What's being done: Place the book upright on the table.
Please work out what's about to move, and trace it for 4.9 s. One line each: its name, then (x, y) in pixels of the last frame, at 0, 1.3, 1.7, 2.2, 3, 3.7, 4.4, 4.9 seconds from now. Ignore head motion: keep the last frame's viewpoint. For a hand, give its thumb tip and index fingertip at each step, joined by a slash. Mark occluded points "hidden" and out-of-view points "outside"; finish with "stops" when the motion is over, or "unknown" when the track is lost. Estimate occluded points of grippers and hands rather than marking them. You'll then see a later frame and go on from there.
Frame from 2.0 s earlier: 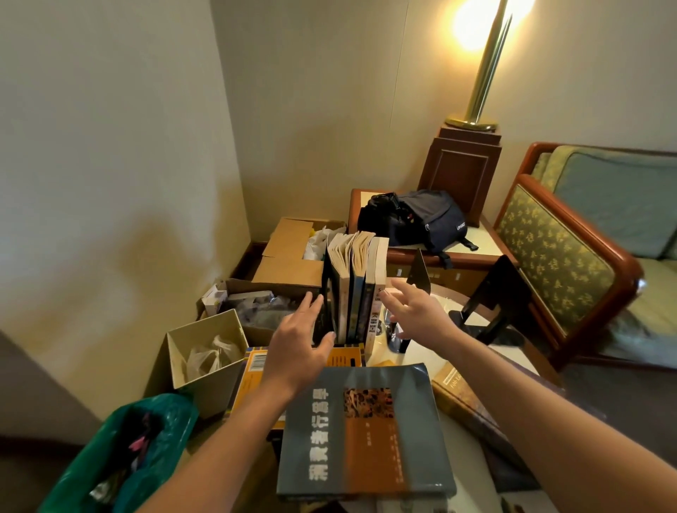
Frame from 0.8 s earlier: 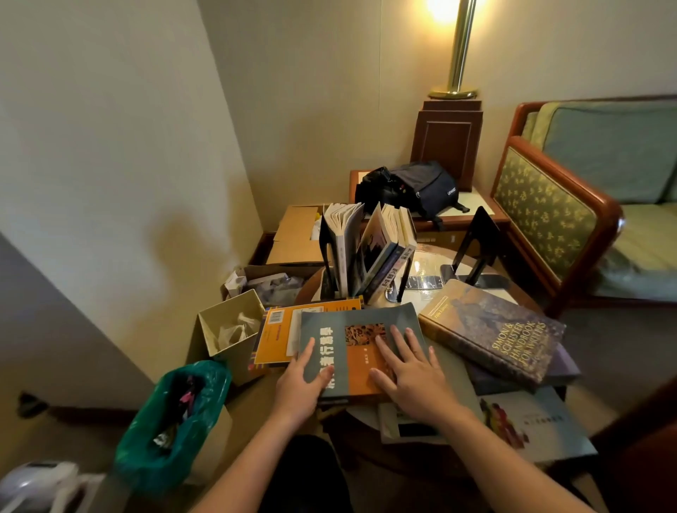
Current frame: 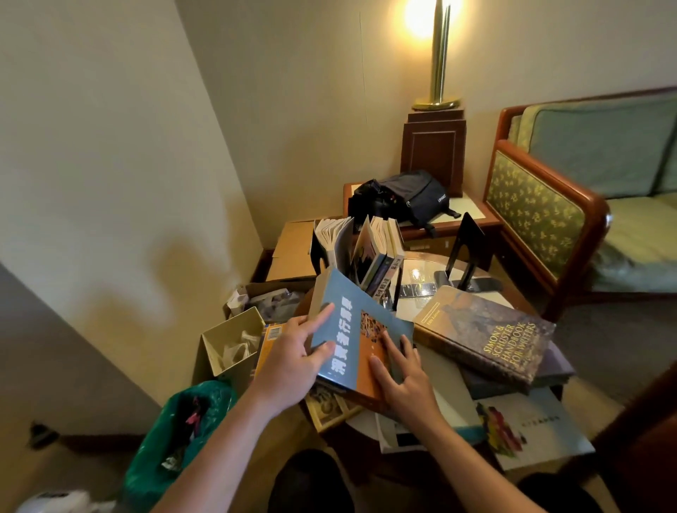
grey-blue and orange book: (360, 338) (452, 365) (463, 383) (485, 362) (479, 284) (458, 283) (406, 254) (378, 248)
bunch of worn paperbacks: (360, 252) (360, 252) (360, 252) (360, 252) (359, 248) (352, 242) (339, 244) (336, 244)
left hand: (334, 338)/(334, 300) (438, 339)/(458, 317) (500, 374)/(487, 337) (489, 367)/(461, 321) (419, 258)/(414, 232) (389, 271)/(383, 234) (361, 272)/(352, 229) (354, 272)/(350, 228)
right hand: (369, 357)/(383, 328) (479, 333)/(477, 291) (515, 367)/(507, 326) (532, 335)/(514, 302) (479, 215)/(463, 219) (469, 231)/(448, 218) (401, 208)/(381, 193) (359, 209)/(352, 200)

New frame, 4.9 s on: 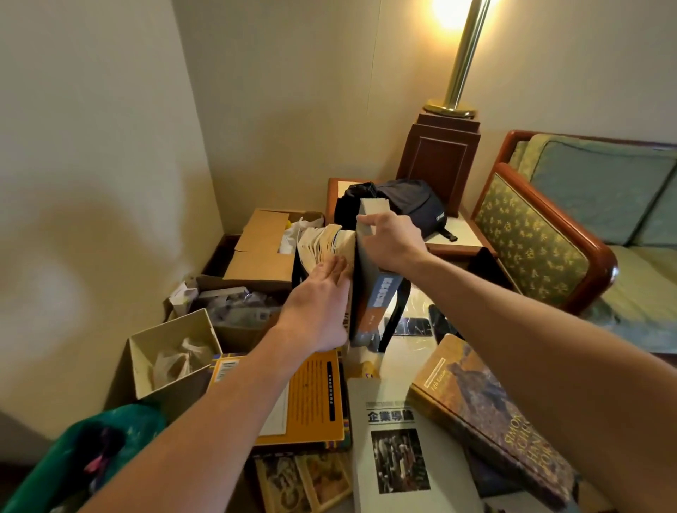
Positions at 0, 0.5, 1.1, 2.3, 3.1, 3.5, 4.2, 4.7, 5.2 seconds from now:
grey-blue and orange book: (378, 277) (362, 293) stops
brown Simon & Schuster handbook: (489, 418) (489, 418) (489, 418) (489, 418) (472, 402) (475, 407) (451, 375) (419, 392) (432, 412)
bunch of worn paperbacks: (326, 264) (320, 262) (319, 277) (321, 290) stops
left hand: (349, 312)/(353, 251) (345, 308)/(349, 260) (318, 329)/(319, 273) (449, 481)/(424, 420) (503, 440)/(430, 382) (494, 451)/(472, 398) (443, 438)/(483, 383) (431, 414)/(399, 338) (394, 392)/(428, 388)
right hand: (368, 229)/(358, 213) (343, 248)/(356, 222) (350, 291)/(362, 245) (504, 444)/(498, 405) (507, 444)/(529, 380) (500, 463)/(541, 396) (479, 424)/(556, 342) (447, 418)/(504, 333) (465, 387)/(512, 332)

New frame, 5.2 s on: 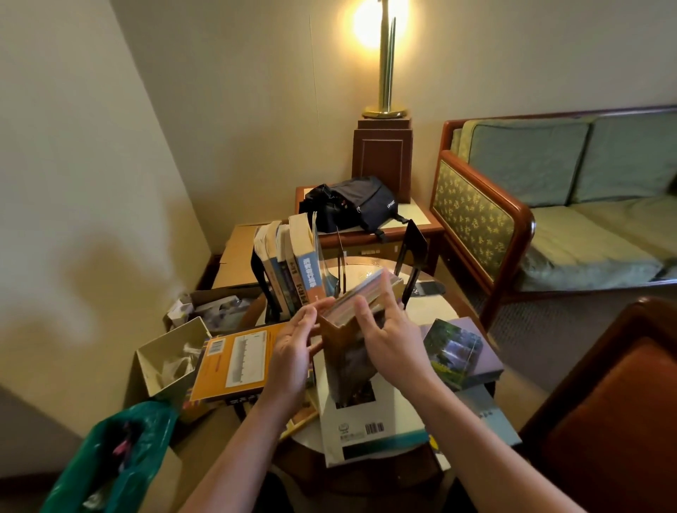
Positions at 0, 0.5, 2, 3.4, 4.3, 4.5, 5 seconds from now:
brown Simon & Schuster handbook: (357, 333) (381, 349) (349, 269) (348, 259) stops
bright orange book with black spine: (243, 362) (243, 362) (243, 362) (243, 362) (250, 361) (244, 356) (250, 333)
left hand: (311, 310)/(335, 305) (374, 363)/(379, 335) (340, 343)/(334, 323) (278, 351)/(264, 331) (215, 379)/(214, 358) (203, 371)/(201, 344) (201, 342)/(200, 295)
right hand: (355, 298)/(388, 261) (372, 328)/(370, 284) (341, 238)/(338, 224) (315, 374)/(319, 335) (285, 396)/(286, 357) (285, 396)/(286, 356) (281, 366)/(294, 326)

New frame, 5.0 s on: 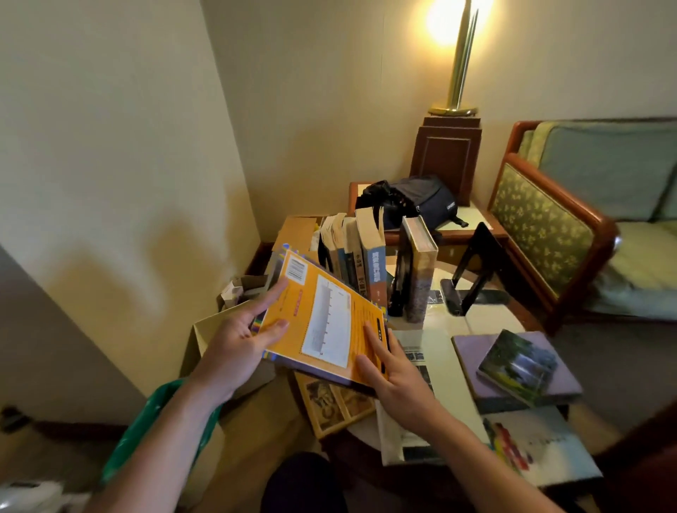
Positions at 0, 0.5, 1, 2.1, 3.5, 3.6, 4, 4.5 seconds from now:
bright orange book with black spine: (326, 319) (411, 348) (472, 360) (481, 303) (462, 332) (455, 335) (424, 348) (463, 354)
left hand: (284, 322)/(287, 276) (396, 322)/(403, 279) (460, 325)/(469, 305) (393, 288)/(389, 254) (419, 302)/(424, 275) (419, 301)/(424, 274) (421, 299)/(431, 273) (476, 313)/(462, 276)
right hand: (355, 356)/(366, 318) (413, 360)/(416, 331) (482, 321)/(488, 288) (507, 288)/(494, 232) (496, 334)/(512, 299) (481, 336)/(494, 306) (428, 342)/(439, 306) (474, 315)/(478, 276)

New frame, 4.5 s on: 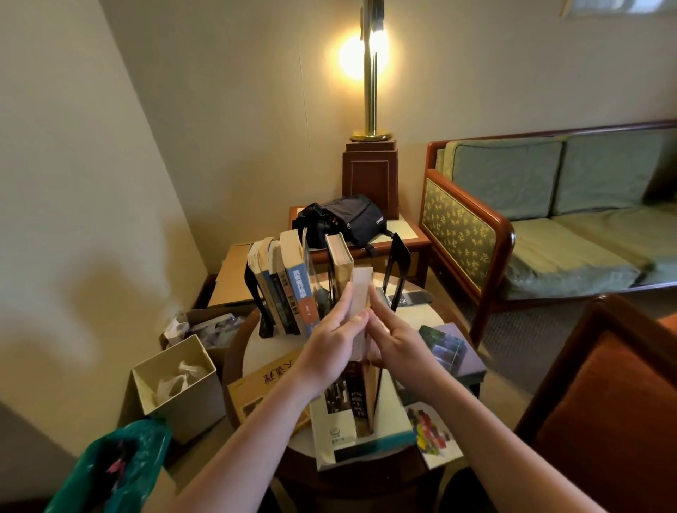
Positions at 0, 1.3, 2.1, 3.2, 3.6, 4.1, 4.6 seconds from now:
grey-blue and orange book: (298, 281) (289, 269) (289, 268) (292, 277) stops
bright orange book with black spine: (362, 349) (352, 280) (319, 273) (313, 279) stops
left hand: (364, 312)/(355, 282) (296, 290)/(297, 252) (298, 284)/(299, 248) (292, 285)/(280, 248) (289, 285)/(277, 248) (321, 349)/(299, 308) (336, 430)/(318, 389)
right hand: (364, 313)/(368, 280) (360, 259)/(347, 226) (303, 247)/(299, 220) (296, 245)/(299, 233) (290, 259)/(297, 240) (348, 353)/(351, 317) (362, 423)/(373, 380)

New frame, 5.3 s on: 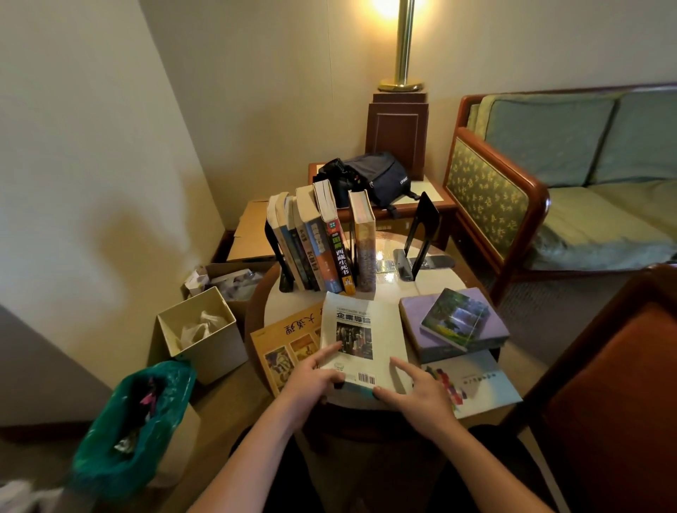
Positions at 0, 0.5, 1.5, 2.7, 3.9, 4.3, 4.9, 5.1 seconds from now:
white book with photo and teal stripe: (362, 344) (365, 348) (423, 308) (386, 242) stops
yellow book with picture panels: (293, 349) (293, 349) (293, 349) (293, 349) (315, 333) (313, 338) (311, 359) (309, 354)
left hand: (344, 377)/(347, 339) (323, 375)/(338, 340) (358, 298)/(362, 278) (346, 325)/(333, 298) (325, 328)/(319, 314) (307, 353)/(283, 336) (299, 373)/(263, 349) (294, 358)/(272, 335)
right hand: (372, 388)/(391, 354) (408, 338)/(417, 307) (444, 287)/(432, 248) (371, 200)/(371, 186) (348, 349)/(353, 324) (342, 353)/(356, 327) (342, 377)/(357, 349) (342, 374)/(359, 350)

